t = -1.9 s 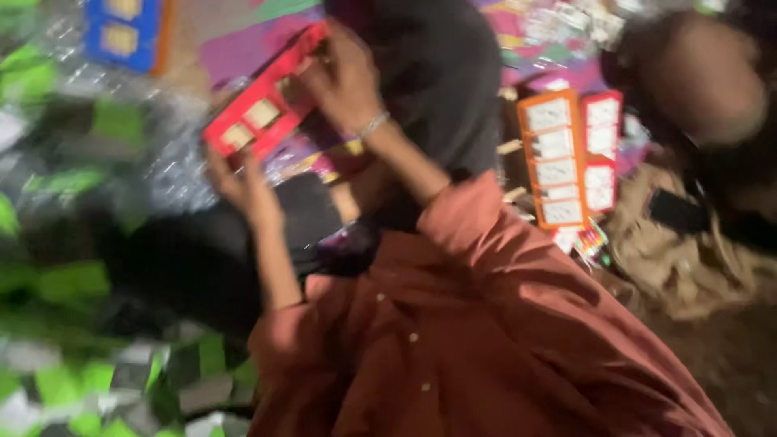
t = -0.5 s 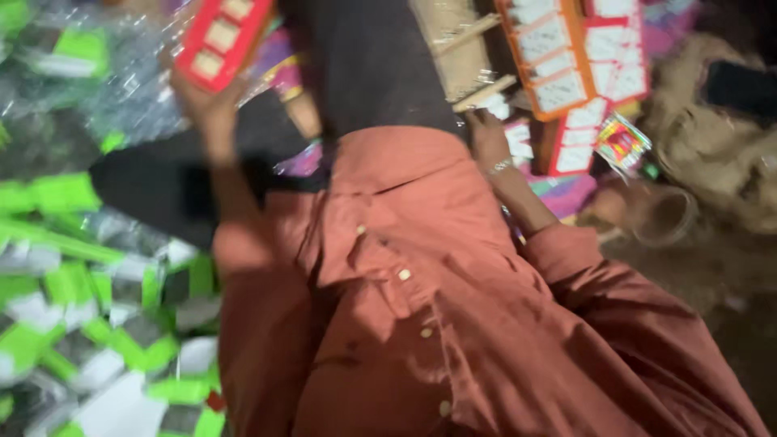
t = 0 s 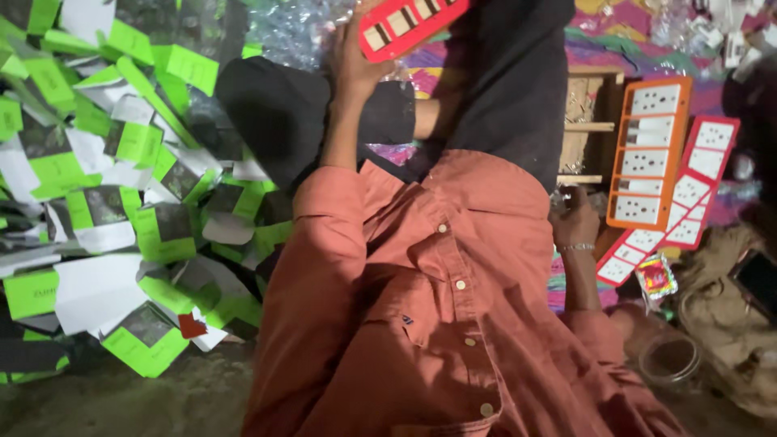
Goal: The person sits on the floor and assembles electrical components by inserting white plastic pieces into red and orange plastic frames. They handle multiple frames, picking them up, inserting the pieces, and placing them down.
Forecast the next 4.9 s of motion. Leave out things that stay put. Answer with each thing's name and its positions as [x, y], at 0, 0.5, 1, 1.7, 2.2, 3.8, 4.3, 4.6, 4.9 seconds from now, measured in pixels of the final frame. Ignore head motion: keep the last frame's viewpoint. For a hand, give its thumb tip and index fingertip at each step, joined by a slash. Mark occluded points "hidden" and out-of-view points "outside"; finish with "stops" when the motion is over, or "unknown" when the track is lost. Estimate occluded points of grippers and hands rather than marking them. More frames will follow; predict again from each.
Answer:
red plastic switchboard frame: [415, 18] [409, 7] outside outside outside outside outside outside outside
wooden switch box with orange base: [419, 27] [415, 20] outside outside outside outside [396, 2] outside [409, 5]
white socket module: hidden [585, 174] [574, 169] [575, 166] [575, 163] hidden hidden hidden [534, 201]
left hand: [397, 56]/outside [397, 50]/outside [409, 25]/outside outside [379, 19]/[384, 6] outside outside outside outside
right hand: [545, 203]/[564, 184] [576, 176]/[600, 169] [567, 171]/[588, 163] [569, 165]/[589, 159] [569, 162]/[590, 157] outside unknown

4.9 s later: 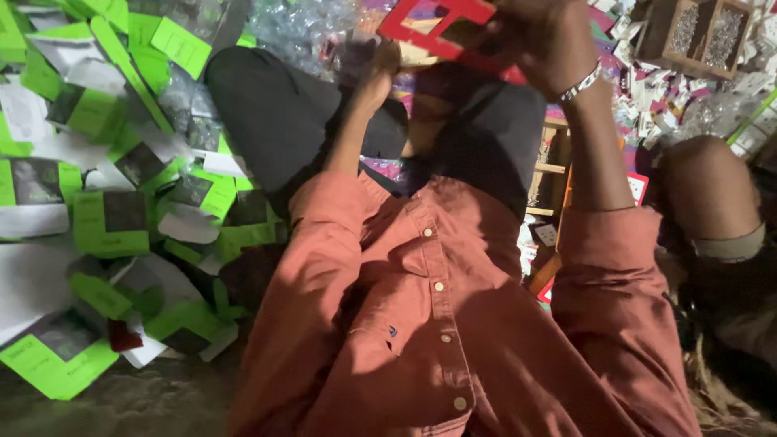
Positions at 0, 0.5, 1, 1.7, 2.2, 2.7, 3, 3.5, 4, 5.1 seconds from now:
red plastic switchboard frame: [461, 34] [473, 112] [492, 131] [538, 135] [541, 122] [519, 129] [508, 130] [512, 146] stops
white socket module: [545, 233] [529, 235] [519, 236] [550, 196] [473, 147] [448, 142] [444, 139] [453, 146] stops
left hand: [397, 30]/[392, 6] [396, 105]/[402, 91] [425, 133]/[431, 124] [455, 146]/[468, 134] [456, 152]/[468, 142] [437, 141]/[442, 129] [434, 136]/[439, 130] [443, 144]/[444, 133] [443, 137]/[448, 130] [445, 141]/[451, 130]
right hand: [505, 30]/[504, 26] [482, 106]/[466, 81] [521, 234]/[535, 231] [556, 207]/[558, 198] [489, 153]/[494, 158] [528, 177]/[529, 193] [518, 189]/[522, 194] [518, 185]/[522, 188] [527, 198]/[527, 195] [487, 169]/[494, 160]

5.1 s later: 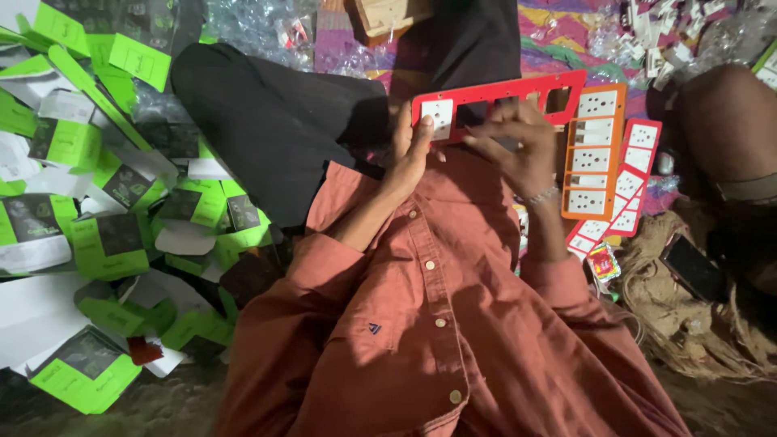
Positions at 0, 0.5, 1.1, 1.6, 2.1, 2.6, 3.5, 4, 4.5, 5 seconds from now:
red plastic switchboard frame: [500, 106] [504, 109] [508, 113] [513, 125] [506, 122] [508, 124] [474, 110] [473, 105] [441, 96] [300, 43]
white socket module: [436, 119] [439, 120] [442, 124] [453, 127] [444, 130] [444, 128] [419, 151] [415, 150] [403, 137] [367, 104]
left hand: [427, 117]/[434, 104] [433, 123]/[440, 104] [435, 127]/[439, 103] [434, 122]/[442, 101] [417, 100]/[405, 100] [412, 86]/[395, 95] [414, 142]/[414, 125] [405, 145]/[410, 128] [391, 134]/[389, 122] [362, 116]/[351, 82]
right hand: [474, 143]/[480, 132] [448, 122]/[455, 114] [440, 125]/[456, 115] [451, 128]/[470, 114] [444, 126]/[464, 113] [444, 128]/[465, 112] [501, 125]/[512, 121] [526, 94]/[535, 93] [515, 101]/[524, 106] [559, 102]/[557, 98]

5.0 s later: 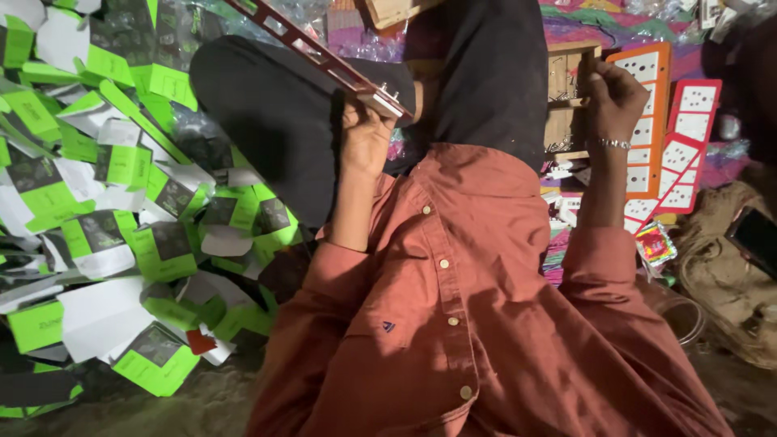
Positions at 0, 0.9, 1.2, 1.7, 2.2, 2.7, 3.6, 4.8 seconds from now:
red plastic switchboard frame: [310, 51] [352, 72] [347, 66] [312, 115] [360, 200] [388, 217] [420, 220] [463, 226]
white socket module: [381, 103] [378, 94] [379, 96] [395, 149] [410, 160] [416, 164] [422, 165] [437, 172]
left hand: [377, 116]/[363, 83] [374, 104]/[359, 77] [376, 108]/[359, 76] [367, 124]/[377, 126] [380, 148]/[389, 146] [390, 154]/[398, 146] [415, 155]/[420, 146] [434, 164]/[429, 143]
right hand: [593, 76]/[592, 72] [424, 126]/[422, 126] [410, 138]/[409, 133] [418, 127]/[416, 120] [411, 142]/[408, 134] [421, 150]/[419, 141] [428, 148]/[426, 143] [443, 160]/[440, 157]

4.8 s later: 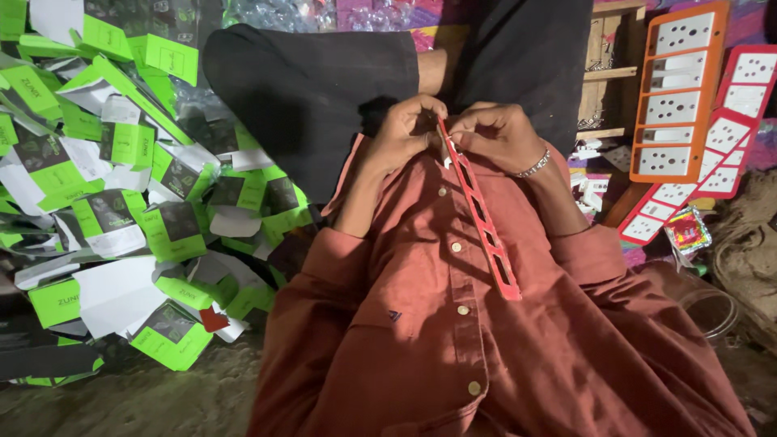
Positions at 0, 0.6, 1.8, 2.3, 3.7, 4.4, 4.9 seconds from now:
red plastic switchboard frame: [477, 209] [489, 206] [509, 198] [511, 197] [540, 143] [423, 201] [430, 210]
white socket module: [450, 151] [450, 149] [454, 147] [457, 149] [461, 116] [407, 120] [425, 132]
left hand: [447, 142]/[442, 118] [447, 141]/[439, 122] [436, 141]/[438, 132] [434, 141]/[441, 135] [459, 103]/[458, 90] [388, 118]/[388, 103] [391, 135]/[416, 110]
right hand: [458, 138]/[454, 134] [454, 135]/[452, 130] [457, 136]/[454, 133] [455, 142]/[450, 138] [455, 91]/[440, 92] [485, 34]/[466, 25] [473, 79]/[462, 76]

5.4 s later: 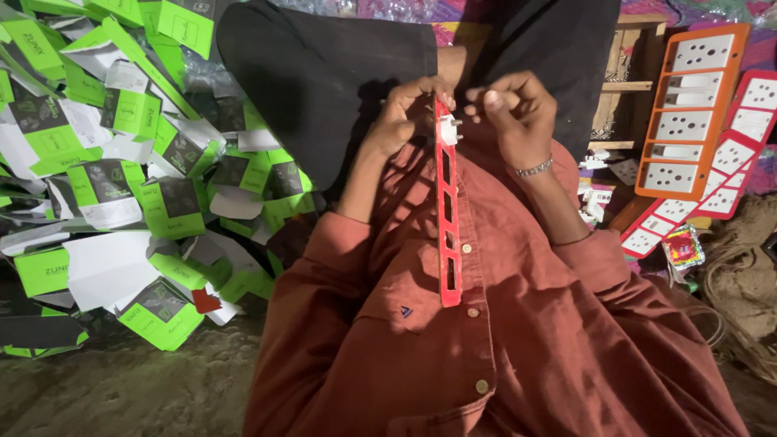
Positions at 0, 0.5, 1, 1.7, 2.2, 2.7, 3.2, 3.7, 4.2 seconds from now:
red plastic switchboard frame: [448, 204] [449, 204] [448, 207] [449, 207] [457, 211] [460, 212] [462, 213] [473, 192] [507, 222]
left hand: [438, 124]/[442, 104] [445, 125]/[441, 106] [444, 127]/[440, 109] [442, 130]/[438, 110] [446, 129]/[446, 112] [445, 129]/[446, 114] [447, 126]/[449, 111] [450, 114]/[449, 99] [456, 138]/[452, 120]
right hand: [487, 94]/[489, 87] [449, 120]/[449, 113] [445, 125]/[449, 121] [451, 110]/[451, 123] [457, 108]/[460, 128] [456, 112]/[461, 127] [459, 110]/[462, 126] [465, 107]/[465, 118] [460, 120]/[456, 135]

